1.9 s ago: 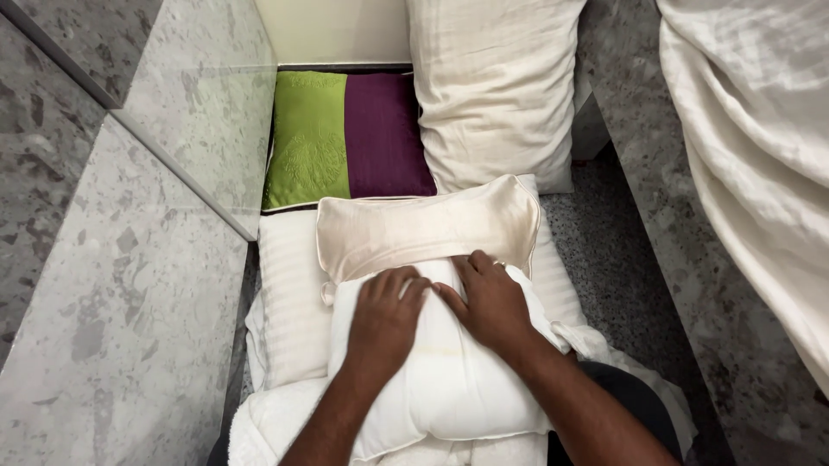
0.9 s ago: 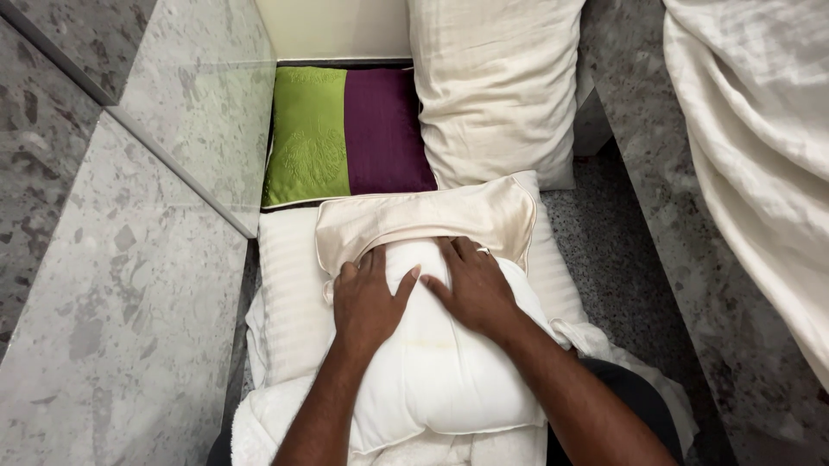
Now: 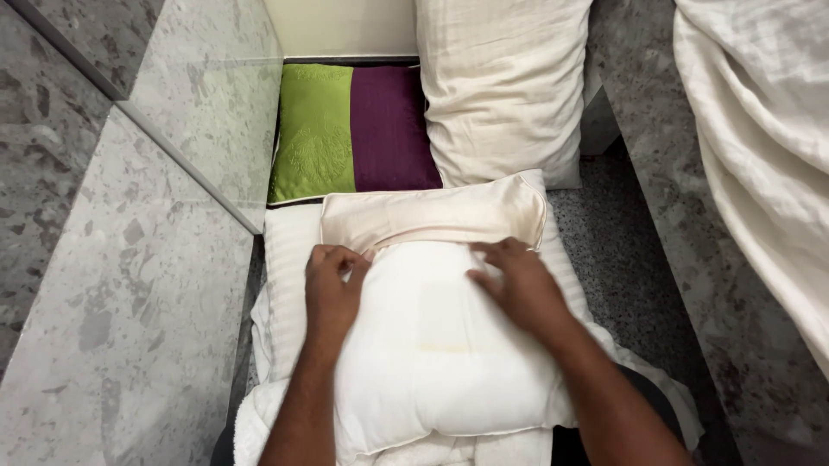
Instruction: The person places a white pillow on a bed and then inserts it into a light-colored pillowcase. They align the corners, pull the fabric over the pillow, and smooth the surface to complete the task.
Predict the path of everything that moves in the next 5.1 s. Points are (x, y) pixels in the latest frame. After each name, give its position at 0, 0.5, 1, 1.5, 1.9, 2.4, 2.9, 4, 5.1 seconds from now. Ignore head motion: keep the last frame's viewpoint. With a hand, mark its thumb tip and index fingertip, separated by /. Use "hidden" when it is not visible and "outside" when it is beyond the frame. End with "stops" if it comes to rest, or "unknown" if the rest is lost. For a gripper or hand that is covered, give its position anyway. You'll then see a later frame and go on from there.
white square pillow insert: (446, 330) (448, 328) (449, 352) (451, 349) (451, 342) (452, 338) (450, 340) (445, 345) (451, 360)
cream satin pillowcase with green and purple front: (434, 216) (431, 215) (430, 231) (429, 232) (429, 227) (429, 225) (430, 230) (432, 230) (425, 239)
left hand: (375, 259)/(364, 267) (363, 261)/(319, 243) (331, 287)/(324, 258) (352, 300)/(334, 238) (359, 288)/(339, 237) (362, 283)/(342, 234) (358, 276)/(351, 235) (323, 247)/(337, 248) (304, 233)/(314, 235)
right hand: (470, 276)/(473, 248) (508, 248)/(528, 242) (527, 281)/(528, 253) (515, 286)/(514, 223) (503, 290)/(511, 216) (522, 264)/(508, 227) (522, 261)/(510, 236) (419, 334)/(400, 282) (369, 370)/(363, 366)

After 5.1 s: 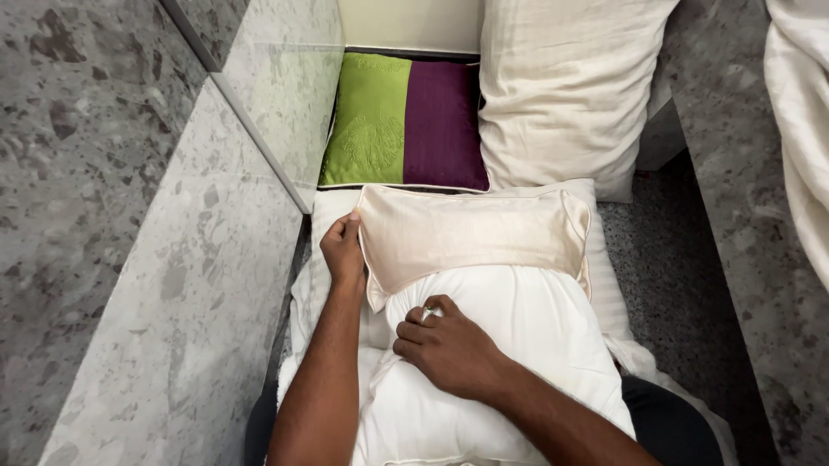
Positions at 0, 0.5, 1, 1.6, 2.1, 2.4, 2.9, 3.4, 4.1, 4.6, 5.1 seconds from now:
cream satin pillowcase with green and purple front: (473, 233) (472, 233) (469, 229) (479, 225) (481, 228) (480, 233) (479, 238) (480, 236) (484, 223) (489, 217) (472, 222)
left hand: (355, 212)/(364, 215) (352, 199)/(359, 202) (354, 203)/(357, 203) (507, 324)/(508, 278) (574, 365)/(561, 296) (580, 373)/(556, 308) (584, 379)/(553, 313) (587, 384)/(558, 323) (595, 400)/(585, 338) (418, 266)/(425, 247) (413, 261)/(407, 244)
right hand: (413, 353)/(406, 349) (407, 379)/(406, 370) (404, 396)/(389, 364) (574, 291)/(584, 285) (568, 308)/(559, 314) (583, 236)/(590, 236) (576, 236)/(579, 252) (591, 210)/(589, 220) (590, 206)/(584, 204) (541, 268)/(549, 227) (452, 353)/(438, 291)

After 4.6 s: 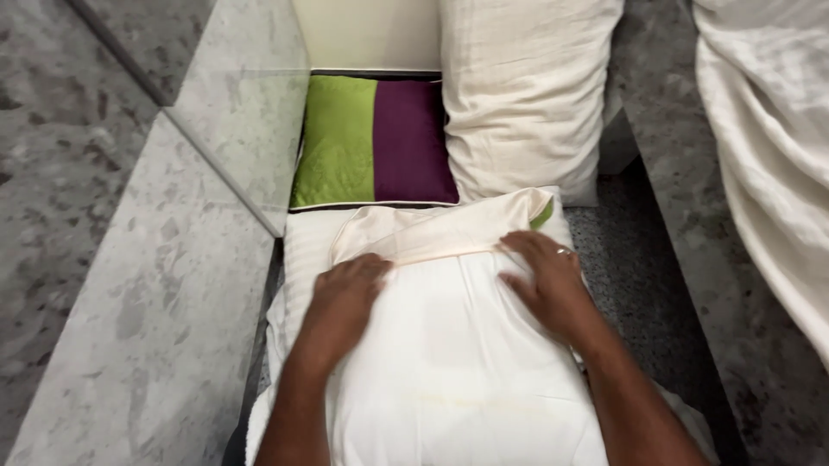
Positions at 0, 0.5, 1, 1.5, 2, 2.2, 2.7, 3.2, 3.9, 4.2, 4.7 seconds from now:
white square pillow insert: (460, 365) (449, 374) (449, 374) (449, 375) (445, 368) (444, 368) (444, 368) (440, 372) (442, 375) stops
left hand: (380, 286)/(387, 266) (377, 281)/(370, 265) (378, 274)/(369, 267) (371, 264)/(363, 260) (343, 254)/(336, 242) (333, 264)/(325, 283) (351, 270)/(338, 293) (336, 258)/(343, 269) (333, 247)/(319, 240) (389, 272)/(371, 239) (472, 336)/(468, 269)
right hand: (499, 279)/(504, 238) (417, 370)/(399, 309) (385, 409)/(374, 354) (387, 403)/(393, 395) (396, 408)/(390, 385) (413, 347)/(412, 292) (423, 322)/(458, 285) (440, 323)/(451, 325) (437, 320)/(453, 323) (489, 278)/(510, 251) (492, 298)/(483, 280)

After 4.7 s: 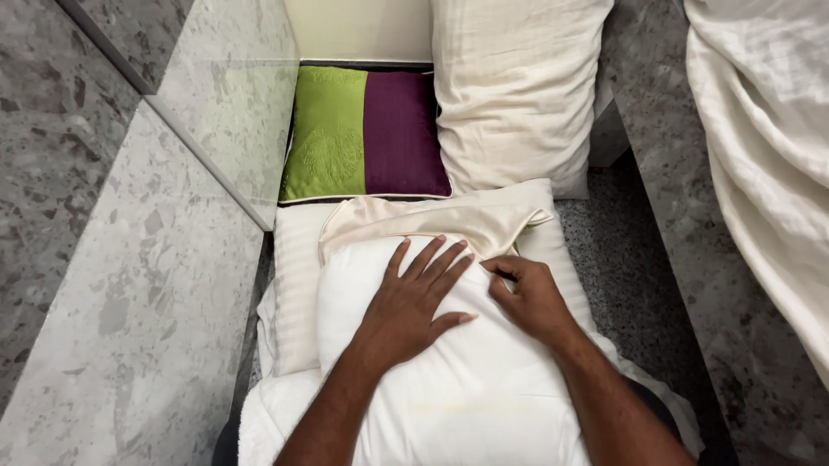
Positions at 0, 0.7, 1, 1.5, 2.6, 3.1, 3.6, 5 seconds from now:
white square pillow insert: (447, 362) (453, 366) (454, 364) (454, 367) (452, 355) (452, 352) (451, 345) (428, 256)
cream satin pillowcase with green and purple front: (434, 221) (435, 221) (434, 219) (429, 218) (536, 205) stops
left hand: (473, 319)/(469, 254) (482, 320)/(472, 272) (483, 322)/(473, 275) (489, 330)/(485, 273) (318, 231)/(343, 239) (329, 240)/(336, 242) (350, 269)/(327, 257) (422, 264)/(399, 222)
right hand: (492, 283)/(482, 266) (514, 248)/(506, 221) (519, 235)/(508, 215) (516, 238)/(511, 214) (515, 242)/(526, 220) (534, 227)/(526, 222) (521, 258)/(529, 232) (427, 268)/(444, 220)

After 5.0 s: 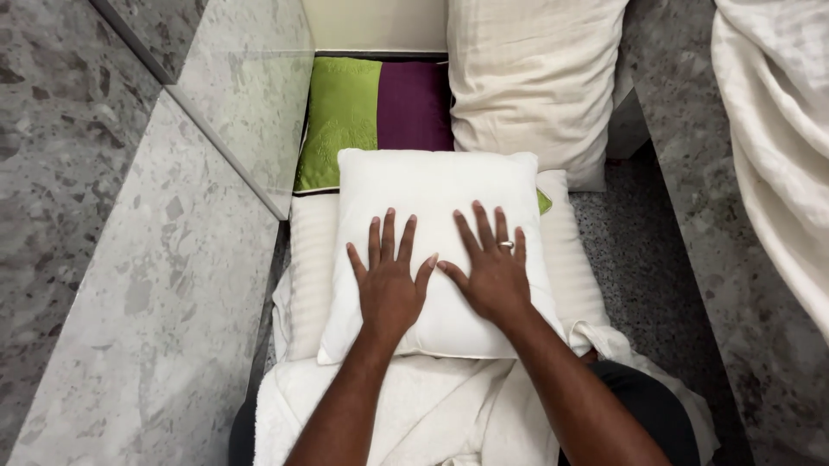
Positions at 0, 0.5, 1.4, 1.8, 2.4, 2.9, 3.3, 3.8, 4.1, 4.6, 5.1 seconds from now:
white square pillow insert: (440, 251) (443, 254) (460, 275) (457, 281) (453, 277) (466, 280) (505, 265) (587, 248) (621, 247) (631, 267) (637, 264)
left hand: (434, 258)/(412, 216) (392, 245)/(360, 217) (347, 230)/(316, 221) (452, 270)/(428, 222) (404, 246)/(365, 211) (381, 241)/(329, 220) (446, 266)/(386, 209) (554, 277)/(492, 206) (578, 248)/(534, 201) (608, 294)/(609, 267) (330, 261)/(326, 245)
right hand: (439, 263)/(457, 214) (469, 246)/(511, 202) (540, 226)/(573, 202) (446, 283)/(464, 224) (484, 246)/(512, 202) (517, 256)/(576, 213) (552, 241)/(610, 203) (596, 225)/(651, 204) (553, 228)/(607, 194) (547, 244)/(582, 224) (540, 240)/(548, 223)

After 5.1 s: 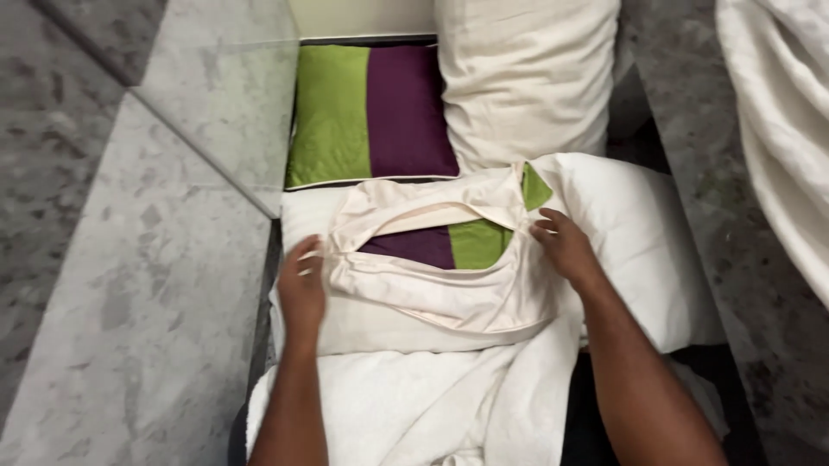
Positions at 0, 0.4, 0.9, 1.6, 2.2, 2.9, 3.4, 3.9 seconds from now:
cream satin pillowcase with green and purple front: (440, 252) (430, 254) (438, 254) (460, 245) (464, 247) (462, 245) (451, 249) (444, 251)
left hand: (319, 255)/(316, 239) (353, 252)/(344, 248) (360, 247)/(358, 242) (401, 268)/(398, 256) (411, 274)/(407, 262) (401, 263)/(397, 255) (363, 257)/(358, 250) (425, 287)/(423, 256)
right hand: (535, 229)/(543, 211) (519, 231)/(524, 215) (513, 229)/(522, 207) (410, 283)/(417, 277) (420, 272)/(422, 267) (430, 263)/(434, 262) (456, 246)/(459, 247) (442, 268)/(444, 262)

